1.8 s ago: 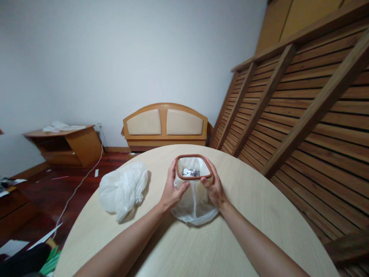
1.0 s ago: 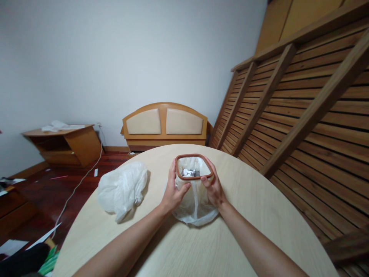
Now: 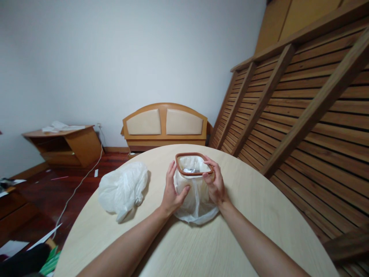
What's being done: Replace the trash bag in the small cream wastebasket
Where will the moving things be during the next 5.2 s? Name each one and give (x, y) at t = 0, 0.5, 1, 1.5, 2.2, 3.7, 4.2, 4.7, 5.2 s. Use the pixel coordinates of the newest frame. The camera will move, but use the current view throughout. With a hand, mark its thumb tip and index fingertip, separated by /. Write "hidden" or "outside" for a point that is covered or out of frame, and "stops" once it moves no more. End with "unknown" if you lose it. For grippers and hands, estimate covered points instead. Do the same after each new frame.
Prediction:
brown plastic rim ring: (194, 164) (192, 162) (203, 154) (226, 165) (229, 169) (233, 166) stops
white trash bag with trash inside: (194, 192) (194, 192) (194, 192) (194, 192) (194, 192) (194, 192) (196, 189) (199, 184) (200, 180)
small cream wastebasket: (193, 185) (195, 184) (196, 182) (196, 181) (197, 181) (194, 182) (193, 182) (195, 179) (197, 177)
left hand: (189, 186)/(177, 165) (188, 186)/(182, 170) (187, 186)/(182, 170) (187, 190)/(186, 175) (184, 188)/(187, 175) (185, 187)/(186, 174) (185, 187)/(187, 174) (194, 198)/(193, 183) (195, 203)/(196, 204)
right hand: (204, 173)/(204, 163) (206, 168)/(204, 167) (216, 160)/(216, 162) (229, 165)/(229, 169) (231, 177)/(228, 174) (200, 169)/(198, 169) (199, 179)/(196, 177) (201, 175)/(198, 174) (204, 171)/(200, 170)

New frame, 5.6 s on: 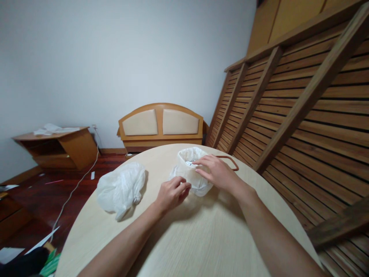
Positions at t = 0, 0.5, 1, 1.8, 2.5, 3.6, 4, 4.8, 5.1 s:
small cream wastebasket: (193, 173) (190, 172) (192, 181) stops
left hand: (187, 186)/(190, 186) (186, 176)/(186, 178) (182, 175)/(182, 173) (169, 163)/(172, 161) (177, 158)/(178, 149) (185, 164)/(185, 162) (176, 161)/(180, 159) (175, 161)/(181, 159) (185, 167)/(190, 153)
right hand: (196, 169)/(191, 165) (191, 176)/(191, 171) (195, 164)/(194, 167) (193, 169)/(192, 169) (184, 172)/(182, 174) (190, 163)/(184, 164) (191, 165)/(188, 159) (192, 164)/(188, 158) (193, 160)/(193, 160)

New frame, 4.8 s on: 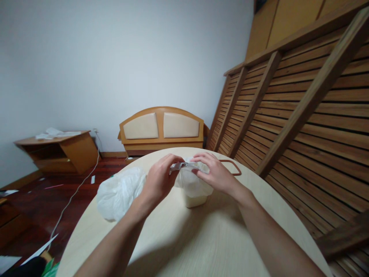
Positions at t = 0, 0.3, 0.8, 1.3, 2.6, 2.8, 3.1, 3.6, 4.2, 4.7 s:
white trash bag with trash inside: (194, 176) (195, 174) (196, 175) (195, 173) (195, 174) (193, 176) (192, 172) (198, 174) (206, 167) (200, 169)
left hand: (176, 167)/(183, 166) (187, 174)/(192, 160) (176, 165)/(179, 164) (170, 163)/(172, 162) (180, 163)/(180, 164) (184, 166)/(184, 163) (191, 165)/(190, 161) (190, 168)/(191, 164) (195, 179)/(191, 164) (183, 172)/(183, 169)
right hand: (194, 170)/(190, 164) (194, 166)/(195, 166) (206, 156)/(203, 155) (216, 164)/(216, 165) (205, 159)/(198, 157) (196, 167)/(189, 161) (186, 182)/(184, 157) (207, 164)/(200, 161) (221, 152)/(215, 146) (215, 160)/(207, 153)

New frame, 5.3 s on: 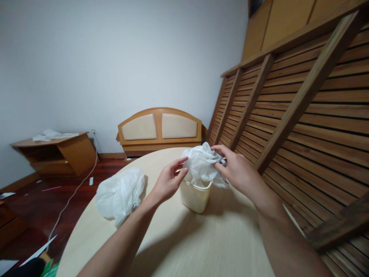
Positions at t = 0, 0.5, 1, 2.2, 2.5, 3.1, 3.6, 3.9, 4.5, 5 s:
white trash bag with trash inside: (202, 165) (198, 164) (199, 170) (206, 154) (211, 151) (226, 175) (215, 175) (198, 175) (197, 177) (180, 199)
small cream wastebasket: (195, 192) (196, 191) (197, 192) (184, 176) (178, 173) (173, 170) (167, 168) (165, 168) stops
left hand: (190, 169)/(189, 159) (199, 185)/(205, 182) (197, 184)/(194, 186) (191, 185)/(178, 159) (187, 182)/(173, 154) (176, 181)/(167, 150) (175, 169)/(156, 150) (170, 165)/(153, 153) (205, 195)/(181, 167) (176, 195)/(162, 179)
right hand: (216, 162)/(207, 150) (200, 178)/(196, 163) (209, 170)/(200, 167) (235, 138)/(238, 133) (243, 135)/(247, 131) (236, 138)/(239, 134) (225, 144)/(225, 140) (216, 152)/(212, 145) (205, 157)/(202, 149) (195, 170)/(188, 162)

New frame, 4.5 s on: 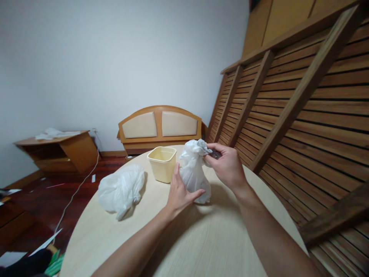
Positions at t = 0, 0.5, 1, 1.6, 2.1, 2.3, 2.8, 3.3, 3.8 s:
white trash bag with trash inside: (194, 172) (177, 193) (191, 190) (195, 191) (195, 197) (190, 199) (189, 198) (185, 201) (180, 199)
left hand: (202, 190)/(178, 163) (174, 189)/(160, 174) (190, 212)/(185, 188) (182, 213)/(180, 190) (181, 208)/(177, 187) (170, 191)/(170, 184) (180, 209)/(170, 184) (169, 219)/(170, 195) (173, 219)/(176, 192)
right hand: (201, 153)/(197, 146) (190, 165)/(183, 158) (216, 172)/(213, 165) (225, 170)/(226, 173) (229, 171)/(228, 164) (198, 195)/(196, 175) (195, 208)/(183, 192) (195, 212)/(182, 196) (214, 201)/(208, 186)

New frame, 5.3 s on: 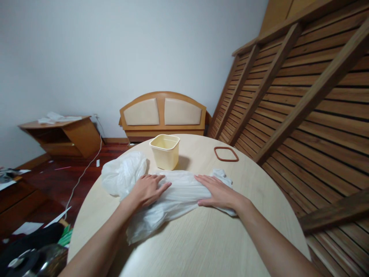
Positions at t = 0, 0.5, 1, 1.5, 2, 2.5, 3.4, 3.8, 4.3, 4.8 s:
white trash bag with trash inside: (176, 196) (181, 194) (179, 193) (181, 195) (177, 195) (170, 196) (162, 196) (160, 195) (154, 195) (154, 196)
left hand: (171, 183)/(166, 179) (182, 208)/(179, 174) (177, 206)/(177, 183) (182, 211)/(184, 184) (181, 199)/(183, 191) (189, 205)/(192, 180) (179, 177)/(179, 190) (169, 173)/(178, 174) (177, 192)/(180, 180) (181, 197)/(183, 190)
right hand: (199, 206)/(194, 177) (207, 197)/(199, 180) (231, 188)/(218, 188) (204, 211)/(197, 176) (196, 200)/(191, 189) (203, 198)/(201, 197) (204, 188)/(195, 174) (196, 191)/(189, 183) (194, 194)/(183, 192) (190, 196)/(182, 194)

